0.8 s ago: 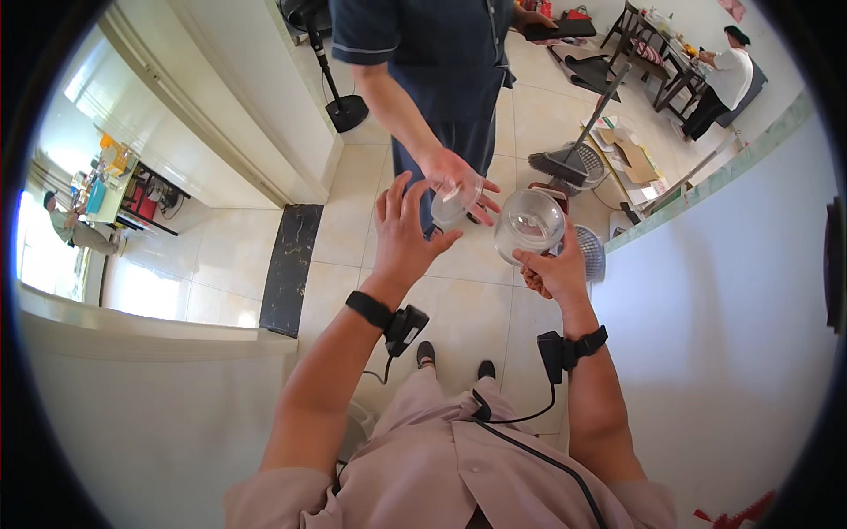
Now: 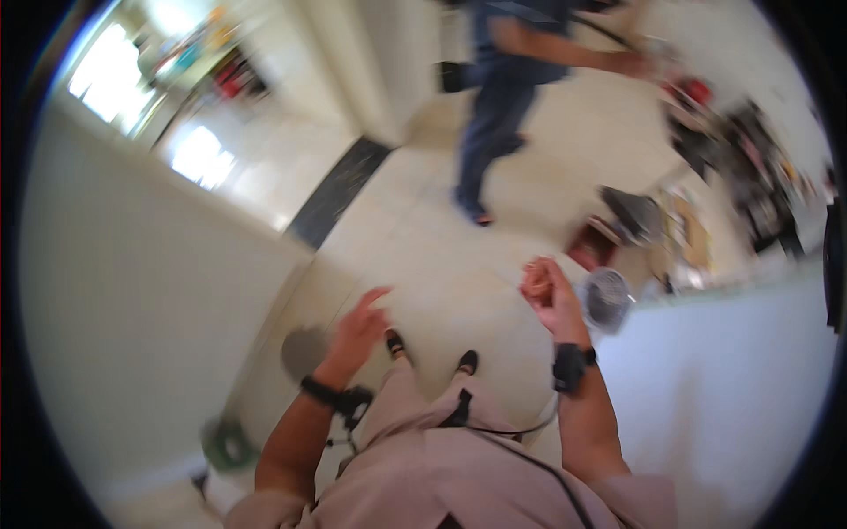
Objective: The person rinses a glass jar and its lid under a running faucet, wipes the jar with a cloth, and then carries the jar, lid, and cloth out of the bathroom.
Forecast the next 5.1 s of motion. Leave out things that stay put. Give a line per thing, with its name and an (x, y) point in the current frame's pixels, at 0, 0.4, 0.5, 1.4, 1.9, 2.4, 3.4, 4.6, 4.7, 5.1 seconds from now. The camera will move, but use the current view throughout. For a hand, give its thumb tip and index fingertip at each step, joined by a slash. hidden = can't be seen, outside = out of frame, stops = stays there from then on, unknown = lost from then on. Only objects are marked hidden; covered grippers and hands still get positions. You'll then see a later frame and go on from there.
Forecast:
orange cloth: (536, 282) (408, 382) (382, 401) (287, 441) (252, 453) (293, 518) outside (319, 458) (325, 433) (315, 381)
left hand: (387, 314)/(389, 293) (402, 396)/(405, 365) (371, 418)/(375, 396) (229, 431)/(220, 415) (248, 458)/(251, 442) (280, 515)/(291, 508) (249, 504)/(260, 503) (230, 399)/(238, 394) (240, 396)/(247, 387) (272, 346)/(269, 330)
right hand: (544, 263)/(535, 266) (420, 395)/(398, 335) (396, 413)/(369, 372) (250, 446)/(244, 438) (250, 463)/(257, 455) (302, 523)/(307, 513) outside/(297, 527) (330, 451)/(331, 444) (333, 430)/(334, 424) (317, 374)/(318, 375)

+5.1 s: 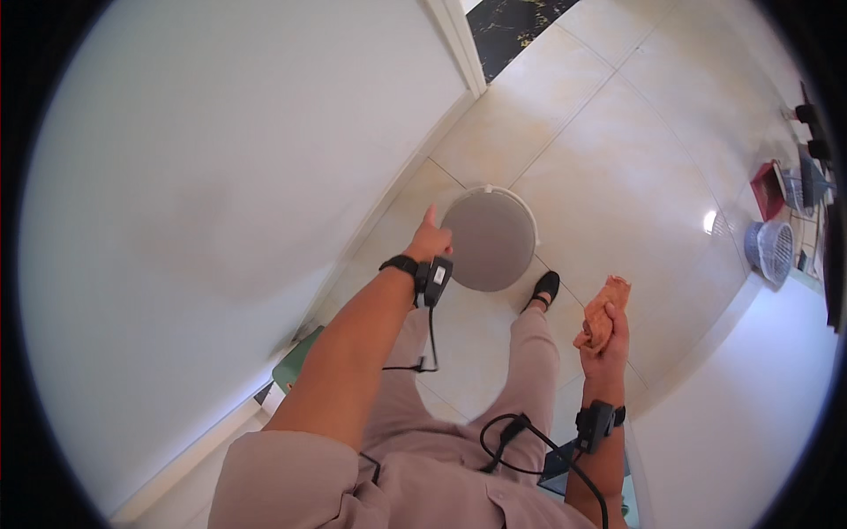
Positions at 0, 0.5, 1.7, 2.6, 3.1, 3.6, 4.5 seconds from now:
orange cloth: (602, 315) (544, 280) (570, 260) (473, 310) (484, 306) (495, 308) (465, 335)
round gray stool: (487, 239) (487, 239) (490, 351) (479, 331) (479, 331) hidden hidden
left hand: (449, 231)/(433, 203) (460, 174)/(455, 166) (480, 359)/(491, 344) (440, 360)/(445, 344) (443, 371)/(450, 365) (480, 339)/(485, 331) (446, 349)/(443, 312)
right hand: (611, 302)/(604, 302) (552, 272)/(547, 271) (573, 257)/(575, 242) (480, 306)/(470, 295) (487, 300)/(481, 291) (494, 307)/(490, 294) (472, 331)/(462, 330)

